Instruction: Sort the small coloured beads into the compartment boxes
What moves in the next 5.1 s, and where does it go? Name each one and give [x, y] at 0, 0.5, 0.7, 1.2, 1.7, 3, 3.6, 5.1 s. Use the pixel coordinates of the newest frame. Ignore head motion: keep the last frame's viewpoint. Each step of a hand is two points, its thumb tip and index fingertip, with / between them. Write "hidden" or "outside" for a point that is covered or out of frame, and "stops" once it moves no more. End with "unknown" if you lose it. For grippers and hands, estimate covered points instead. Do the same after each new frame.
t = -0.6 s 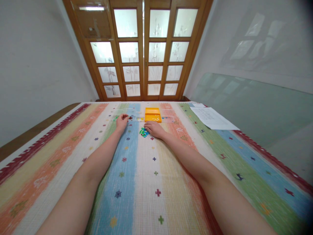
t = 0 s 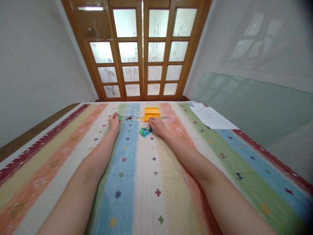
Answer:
left hand: [118, 117]/[117, 113] [128, 119]/[130, 116] [137, 124]/[139, 123] [141, 129]/[142, 129] [139, 126]/[140, 126] [116, 115]/[117, 114] [118, 116]/[117, 113] [135, 124]/[138, 122]
right hand: [149, 122]/[147, 122] [155, 117]/[153, 114] [154, 118]/[152, 116] [154, 120]/[150, 120] [149, 124]/[148, 125] [148, 127]/[148, 129] [148, 127]/[147, 129] [144, 127]/[142, 127]

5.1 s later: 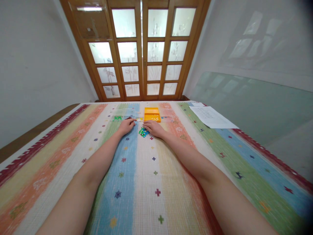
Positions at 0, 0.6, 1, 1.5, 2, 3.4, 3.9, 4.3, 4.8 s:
left hand: [134, 124]/[138, 122] [134, 124]/[138, 122] [134, 124]/[137, 122] [139, 127]/[142, 126] [141, 128]/[142, 129] [135, 121]/[135, 121] [132, 119]/[132, 119] [121, 116]/[120, 115] [112, 115]/[112, 116]
right hand: [144, 127]/[142, 127] [142, 128]/[140, 129] [141, 130]/[139, 129] [151, 119]/[148, 116] [147, 124]/[145, 126] [155, 118]/[153, 115] [158, 117]/[155, 114] [156, 118]/[155, 115] [153, 120]/[151, 116]

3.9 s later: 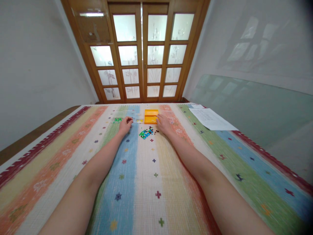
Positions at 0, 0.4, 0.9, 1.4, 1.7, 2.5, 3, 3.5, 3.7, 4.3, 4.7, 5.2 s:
left hand: [132, 121]/[133, 121] [121, 118]/[121, 117] [113, 117]/[113, 118] [116, 119]/[117, 117] [133, 124]/[135, 123] [137, 128]/[139, 128] [138, 128]/[138, 129] [132, 123]/[132, 123] [125, 120]/[125, 119] [116, 118]/[117, 117] [121, 119]/[120, 114] [146, 132]/[148, 131]
right hand: [158, 119]/[156, 116] [156, 120]/[155, 116] [153, 122]/[152, 118] [152, 123]/[149, 121] [150, 124]/[148, 124] [149, 129]/[147, 131] [147, 130]/[147, 132] [146, 130]/[146, 132] [146, 130]/[146, 132] [146, 129]/[146, 131] [147, 128]/[147, 130] [151, 123]/[152, 126]

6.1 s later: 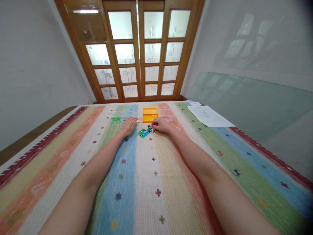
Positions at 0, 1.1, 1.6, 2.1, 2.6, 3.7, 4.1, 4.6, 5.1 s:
left hand: [136, 122]/[139, 121] [140, 127]/[142, 124] [145, 133]/[146, 128] [140, 129]/[144, 127] [145, 132]/[147, 130] [142, 131]/[144, 131] [141, 130]/[142, 130] stops
right hand: [154, 126]/[152, 128] [147, 127]/[149, 127] [149, 135]/[147, 127] [151, 129]/[148, 127] [150, 128]/[149, 126] [158, 127]/[155, 128] [157, 128]/[154, 128] [156, 129]/[154, 129] [158, 123]/[157, 124]

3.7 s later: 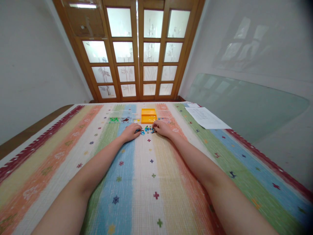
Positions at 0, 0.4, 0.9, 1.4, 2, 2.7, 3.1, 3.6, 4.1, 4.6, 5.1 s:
left hand: [141, 133]/[142, 132] [139, 132]/[140, 131] [138, 131]/[140, 131] [138, 130]/[140, 130] [136, 130]/[139, 129] [137, 129]/[138, 130] [137, 131]/[138, 131] [138, 131]/[139, 131] [135, 127]/[138, 127] [131, 130]/[135, 129] [131, 129]/[134, 129]
right hand: [156, 128]/[153, 129] [156, 129]/[152, 129] [154, 130]/[153, 130] [156, 124]/[155, 125] [166, 118]/[164, 115] [154, 126]/[151, 127] [147, 131]/[145, 131] [145, 136]/[143, 135] [145, 135]/[144, 134] [145, 135]/[143, 135] [149, 129]/[148, 130]

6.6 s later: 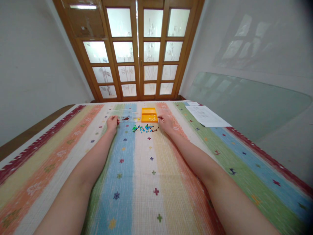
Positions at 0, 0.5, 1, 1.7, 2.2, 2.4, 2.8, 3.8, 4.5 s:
left hand: [118, 116]/[118, 118] [117, 117]/[117, 115] [132, 129]/[135, 128] [132, 128]/[133, 128] [131, 127]/[132, 127] [131, 127]/[133, 126] [131, 127]/[133, 126] [128, 122]/[129, 122] [116, 120]/[115, 115]
right hand: [160, 119]/[158, 118] [158, 120]/[155, 119] [150, 126]/[148, 127] [145, 131]/[142, 131] [145, 132]/[142, 131] [145, 132]/[141, 132] [146, 132]/[141, 131] [146, 132]/[145, 134] [146, 132]/[145, 134]

